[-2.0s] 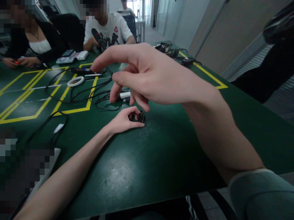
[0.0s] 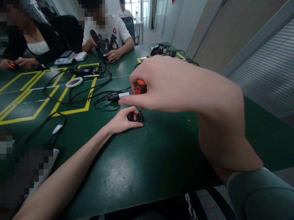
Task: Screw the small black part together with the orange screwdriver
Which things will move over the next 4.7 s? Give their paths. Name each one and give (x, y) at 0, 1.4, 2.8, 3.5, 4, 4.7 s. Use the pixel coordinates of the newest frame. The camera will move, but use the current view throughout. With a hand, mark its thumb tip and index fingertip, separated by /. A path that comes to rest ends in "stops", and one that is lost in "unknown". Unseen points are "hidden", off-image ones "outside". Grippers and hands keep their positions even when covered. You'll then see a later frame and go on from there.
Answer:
orange and black screwdriver: (142, 93) (145, 90) (139, 92) (144, 92) (147, 91) (148, 90)
right hand: (121, 96)/(139, 97) (134, 87)/(140, 91) (116, 72)/(140, 80) (134, 68)/(148, 79) (137, 38)/(154, 71) (137, 34)/(150, 72)

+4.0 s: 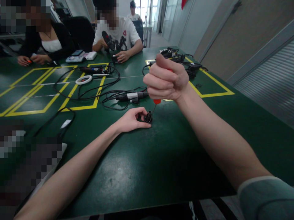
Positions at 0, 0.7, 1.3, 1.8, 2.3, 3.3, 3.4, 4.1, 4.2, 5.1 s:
right hand: (157, 39)/(169, 73) (157, 34)/(166, 73) (145, 48)/(165, 75) (141, 47)/(165, 75) (143, 47)/(172, 78) (145, 44)/(160, 78) (141, 44)/(159, 74) (136, 51)/(159, 76) (137, 46)/(158, 75) (141, 52)/(166, 77)

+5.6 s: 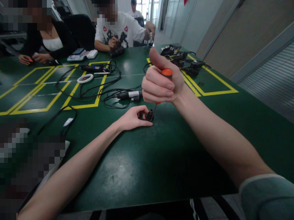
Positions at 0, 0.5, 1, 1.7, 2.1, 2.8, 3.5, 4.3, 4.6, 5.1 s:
orange and black screwdriver: (162, 88) (160, 89) (162, 89) (163, 88) (163, 88) (162, 87) (158, 90) (155, 86) (156, 87) (158, 90)
right hand: (142, 46)/(167, 74) (146, 39)/(162, 74) (150, 35)/(164, 74) (155, 31)/(162, 73) (147, 37)/(157, 70) (156, 32)/(159, 71) (147, 41)/(159, 75) (142, 49)/(153, 73) (139, 54)/(159, 77) (142, 50)/(156, 79)

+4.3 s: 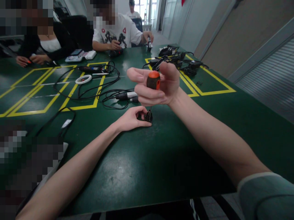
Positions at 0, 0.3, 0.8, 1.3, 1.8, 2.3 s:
right hand: (139, 50)/(150, 74) (137, 55)/(157, 78) (140, 51)/(154, 79) (141, 60)/(154, 81) (139, 53)/(153, 73) (140, 50)/(154, 75)

